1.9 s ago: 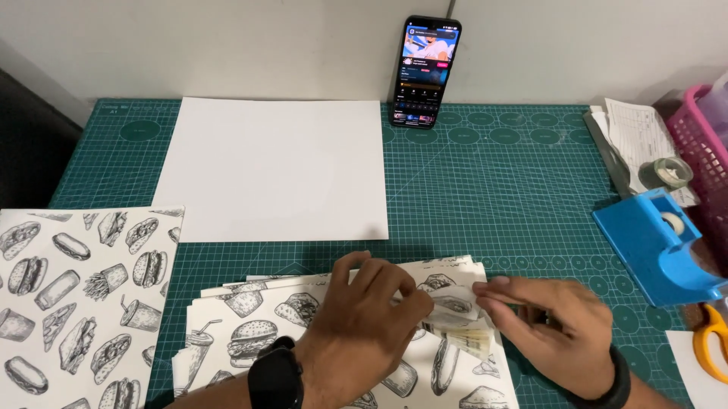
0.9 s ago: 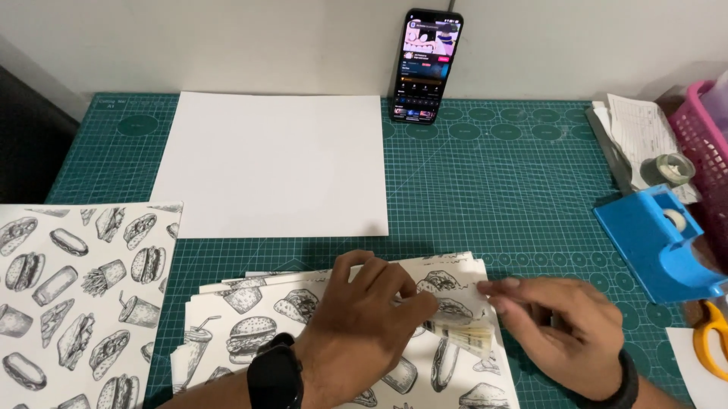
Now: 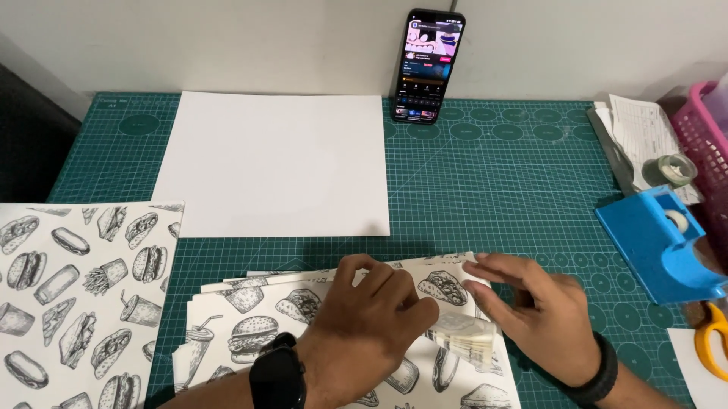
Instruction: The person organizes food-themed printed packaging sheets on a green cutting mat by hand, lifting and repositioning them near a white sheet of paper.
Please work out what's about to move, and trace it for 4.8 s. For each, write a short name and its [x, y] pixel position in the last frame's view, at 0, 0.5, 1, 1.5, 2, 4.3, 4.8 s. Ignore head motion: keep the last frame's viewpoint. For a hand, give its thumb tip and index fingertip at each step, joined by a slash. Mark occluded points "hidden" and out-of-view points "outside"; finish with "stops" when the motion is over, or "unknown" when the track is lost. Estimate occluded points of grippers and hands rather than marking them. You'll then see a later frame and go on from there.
stack of food-print sheets: [80, 307] [80, 307] [80, 307] [80, 307] [80, 307] [107, 296] [43, 277]
batch of food-print sheets: [341, 344] [344, 345] [344, 346] [345, 346] [345, 346] hidden [363, 388]
left hand: [402, 300]/[417, 316] [398, 297]/[416, 316] [398, 297]/[416, 310] [403, 295]/[415, 312] [413, 306]/[416, 301] outside outside
right hand: [473, 291]/[483, 263] [473, 291]/[480, 264] [476, 290]/[479, 266] [473, 290]/[483, 264] [482, 304]/[494, 286] unknown

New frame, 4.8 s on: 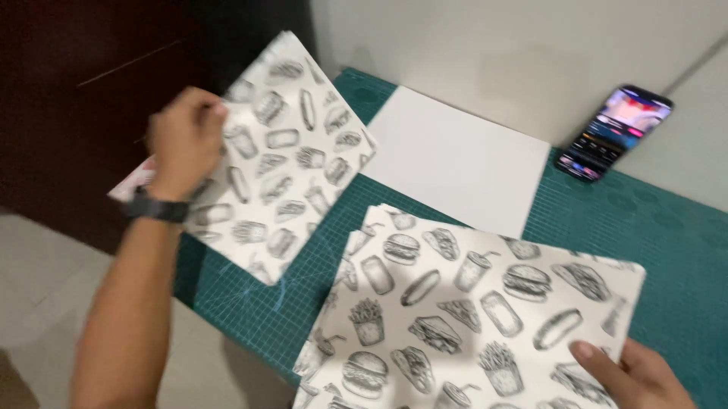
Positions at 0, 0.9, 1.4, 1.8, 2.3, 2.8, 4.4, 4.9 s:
stack of food-print sheets: [276, 159] [449, 326] [454, 322] [456, 330] [473, 327] [517, 317] [552, 307] [545, 324]
batch of food-print sheets: [466, 324] [615, 342] hidden hidden hidden hidden hidden hidden
left hand: [217, 107]/[219, 107] [490, 239]/[479, 250] [492, 237]/[484, 249] [495, 241]/[488, 253] [388, 213]/[367, 146] [384, 265]/[398, 238] [408, 277]/[422, 249] [403, 280]/[398, 273]
right hand: [544, 327]/[517, 319] [587, 344]/[544, 329] [628, 324]/[551, 305] [581, 343]/[540, 313] [616, 356]/[577, 330] [663, 350]/[664, 351] [705, 364]/outside unknown

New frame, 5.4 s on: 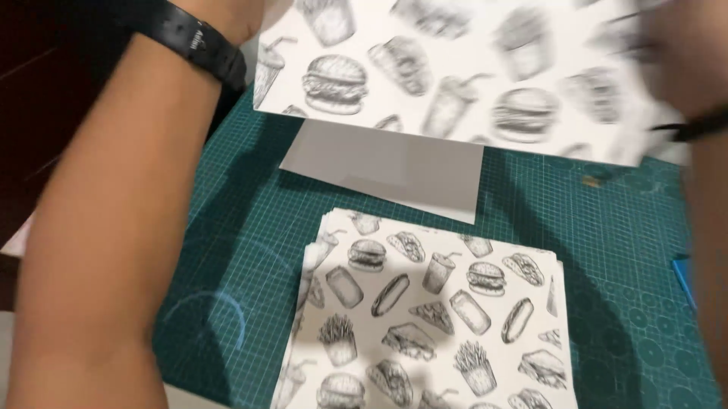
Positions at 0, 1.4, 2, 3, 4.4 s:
stack of food-print sheets: [449, 62] [400, 134] [398, 136] [394, 132] [400, 133]
left hand: [339, 40]/[319, 3] [329, 158]/[314, 106] [323, 165]/[322, 135] [322, 166]/[320, 130] [324, 164]/[321, 128]
right hand: [616, 28]/[607, 37] [455, 133]/[464, 130] [452, 132]/[456, 132] [453, 212]/[458, 151] [458, 190]/[469, 163]

